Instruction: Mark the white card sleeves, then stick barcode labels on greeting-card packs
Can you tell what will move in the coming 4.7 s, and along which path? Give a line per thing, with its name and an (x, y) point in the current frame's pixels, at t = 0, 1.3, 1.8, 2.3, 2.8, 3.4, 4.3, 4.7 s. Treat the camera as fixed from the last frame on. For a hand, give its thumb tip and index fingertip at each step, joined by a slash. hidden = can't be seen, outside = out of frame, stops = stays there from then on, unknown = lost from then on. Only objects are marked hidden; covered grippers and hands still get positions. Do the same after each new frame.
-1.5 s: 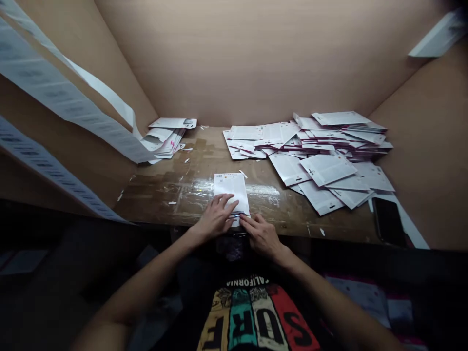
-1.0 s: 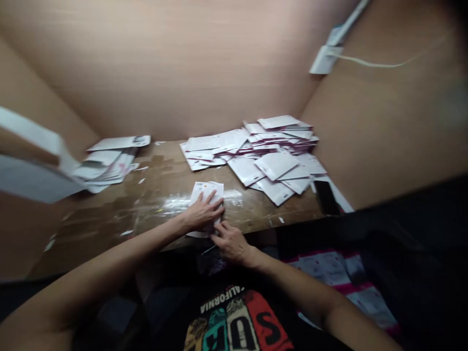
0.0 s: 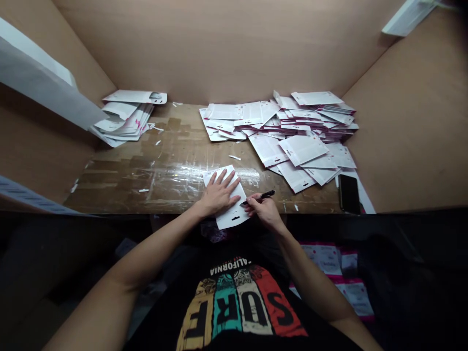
black pen-like tool: (260, 198) (241, 211) (244, 195) (285, 165) (269, 183) (249, 175) (233, 178) (228, 182)
white card sleeve: (227, 197) (224, 196) (219, 203) hidden hidden hidden hidden hidden
white card sleeve: (136, 97) (136, 97) (136, 97) (135, 99) (213, 174) (216, 181) stops
left hand: (239, 197)/(240, 179) (229, 228)/(224, 213) (220, 230)/(227, 217) (145, 117)/(151, 111) (211, 202)/(216, 197) (229, 175)/(226, 161) (226, 173)/(224, 160) (226, 173)/(224, 161)
right hand: (244, 197)/(248, 202) (238, 219)/(238, 211) (230, 208)/(231, 208) (271, 164)/(268, 169) (270, 172)/(261, 189) (239, 173)/(241, 178) (234, 183)/(229, 182) (234, 182)/(232, 182)

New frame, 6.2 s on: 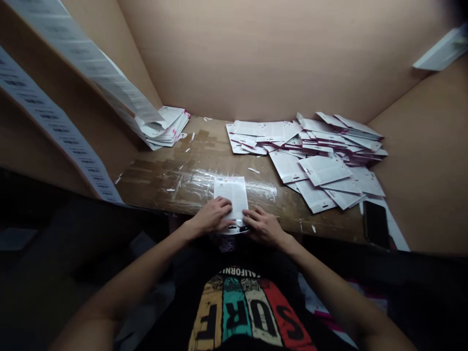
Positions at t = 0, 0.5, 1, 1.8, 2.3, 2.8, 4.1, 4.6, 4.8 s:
black pen-like tool: (245, 222) (244, 215) (344, 150) (267, 190) (274, 198) (263, 200) (254, 207) (347, 155) (335, 164)
white card sleeve: (231, 204) (226, 201) (320, 119) (320, 119) (320, 119) (320, 119) (320, 119) hidden hidden
white card sleeve: hidden (161, 116) (156, 117) (242, 182) (241, 189) (240, 190) (238, 196) (312, 140) (357, 123)
white card sleeve: hidden hidden hidden hidden hidden hidden (243, 137) (243, 137) (239, 152)
left hand: (235, 224)/(231, 215) (221, 223)/(231, 218) (176, 142)/(175, 138) (255, 192)/(253, 196) (255, 187)/(252, 170) (256, 186)/(252, 170) (238, 222)/(246, 210) (236, 159)/(230, 150) unknown
right hand: (247, 234)/(242, 222) (241, 217)/(244, 211) (324, 143)/(325, 149) (257, 191)/(256, 193) (264, 193)/(262, 198) (256, 197)/(258, 201) (252, 207)/(256, 204) (326, 151)/(330, 156) (323, 154)/(322, 159)

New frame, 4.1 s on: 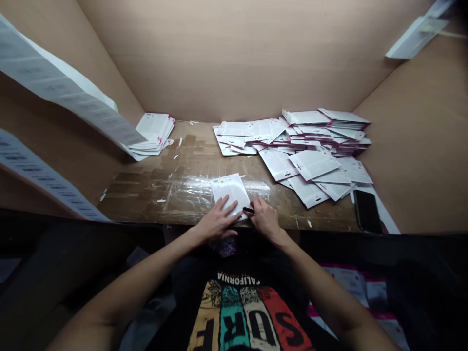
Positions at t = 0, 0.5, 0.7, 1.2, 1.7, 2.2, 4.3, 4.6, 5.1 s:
black pen-like tool: (249, 210) (334, 149) (323, 159) (272, 198) (252, 193) (243, 191) (283, 173) (260, 193) (276, 200)
white card sleeve: (232, 199) (300, 136) (342, 116) stops
white card sleeve: (232, 140) (232, 140) (229, 155) (222, 193) (224, 197) (225, 197) hidden hidden hidden
white card sleeve: hidden hidden hidden hidden hidden (233, 142) (235, 140) (217, 174) (240, 216)
white card sleeve: hidden hidden hidden hidden hidden hidden hidden (205, 170) (206, 187)
left hand: (234, 226)/(241, 214) (226, 163)/(219, 153) unknown
right hand: (247, 210)/(251, 206) (313, 147)/(318, 152) (311, 150)/(311, 155) (275, 187)/(268, 198) (243, 191)/(246, 196) (237, 198)/(238, 201) (274, 173)/(274, 176) (252, 194)/(254, 200) (276, 196)/(270, 200)

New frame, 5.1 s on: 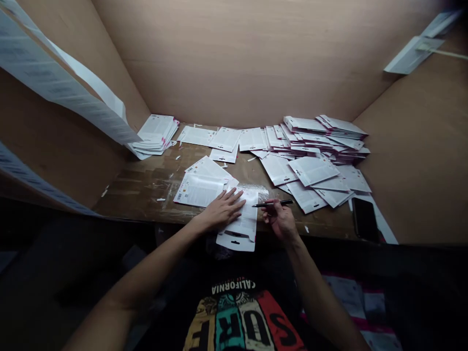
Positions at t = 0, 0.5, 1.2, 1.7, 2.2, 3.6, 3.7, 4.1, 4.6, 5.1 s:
black pen-like tool: (274, 204) (280, 217) (278, 211) (276, 211) (277, 211) (259, 228) (257, 223) (260, 215) (321, 167) (281, 205)
white card sleeve: (238, 218) (251, 205) (252, 205) (251, 205) (251, 204) (249, 206) (249, 206) (247, 201) (288, 152) (304, 124)
white card sleeve: (203, 191) (203, 191) (203, 191) (203, 191) (203, 191) (203, 191) (203, 191) (203, 191) (209, 188) (250, 208)
left hand: (240, 215)/(246, 203) (254, 212)/(253, 189) (255, 209)/(252, 188) (254, 209)/(252, 188) (254, 208)/(251, 187) (251, 213)/(248, 204) (252, 236)/(248, 213) (246, 224)/(251, 215) (223, 196)/(212, 180) (255, 210)/(259, 196)
right hand: (274, 200)/(268, 204) (270, 212)/(269, 215) (268, 207)/(269, 212) (266, 210)/(265, 212) (267, 209)/(267, 212) (255, 249)/(254, 236) (260, 239)/(258, 224) (259, 217)/(265, 214) (302, 170)/(299, 175) (270, 204)/(271, 207)

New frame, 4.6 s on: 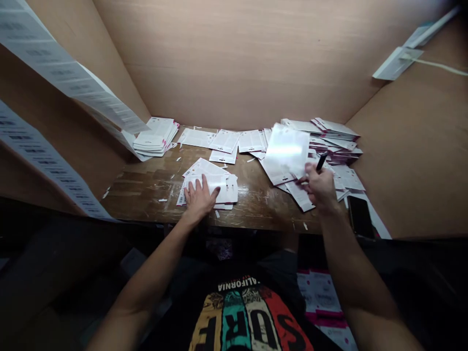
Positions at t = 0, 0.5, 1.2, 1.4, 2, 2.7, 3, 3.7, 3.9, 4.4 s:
black pen-like tool: (317, 168) (281, 204) (276, 208) (273, 201) (262, 228) (275, 208) (297, 186) (272, 204) (268, 208) (247, 212)
white card sleeve: (287, 154) (301, 128) (301, 128) (301, 128) (301, 128) (301, 128) hidden hidden hidden hidden
white card sleeve: (211, 189) (251, 209) (252, 209) (253, 209) (249, 206) (252, 211) (295, 129) stops
white card sleeve: (203, 196) (203, 196) (203, 196) (203, 196) (203, 196) (203, 196) (227, 208) (240, 206) stops
left hand: (224, 196)/(213, 181) (255, 210)/(259, 197) (256, 212)/(260, 198) (256, 212)/(259, 198) (253, 243)/(248, 218) (243, 240)/(244, 217) (229, 208)/(226, 192) (245, 213)/(249, 199) stops
right hand: (300, 170)/(297, 175) (270, 204)/(271, 207) (267, 210)/(271, 213) (268, 210)/(269, 214) (263, 243)/(261, 228) (265, 209)/(267, 211) (289, 173)/(284, 185) (258, 206)/(261, 209) (257, 209)/(259, 213) (250, 220)/(255, 223)

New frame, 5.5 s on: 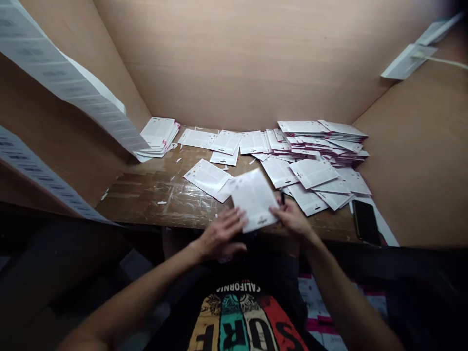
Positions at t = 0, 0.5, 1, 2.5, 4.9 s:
black pen-like tool: (282, 200) (276, 202) (268, 201) (283, 206) hidden
white card sleeve: (254, 200) (284, 131) stops
white card sleeve: (210, 179) (236, 200) stops
left hand: (243, 242)/(247, 215) (242, 211)/(242, 193) (243, 211)/(244, 193) (263, 231)/(262, 240) (256, 251)/(251, 260)
right hand: (268, 203)/(270, 205) (269, 195)/(266, 203) (253, 199)/(255, 206) (276, 197)/(275, 210) (417, 233)/(399, 227)

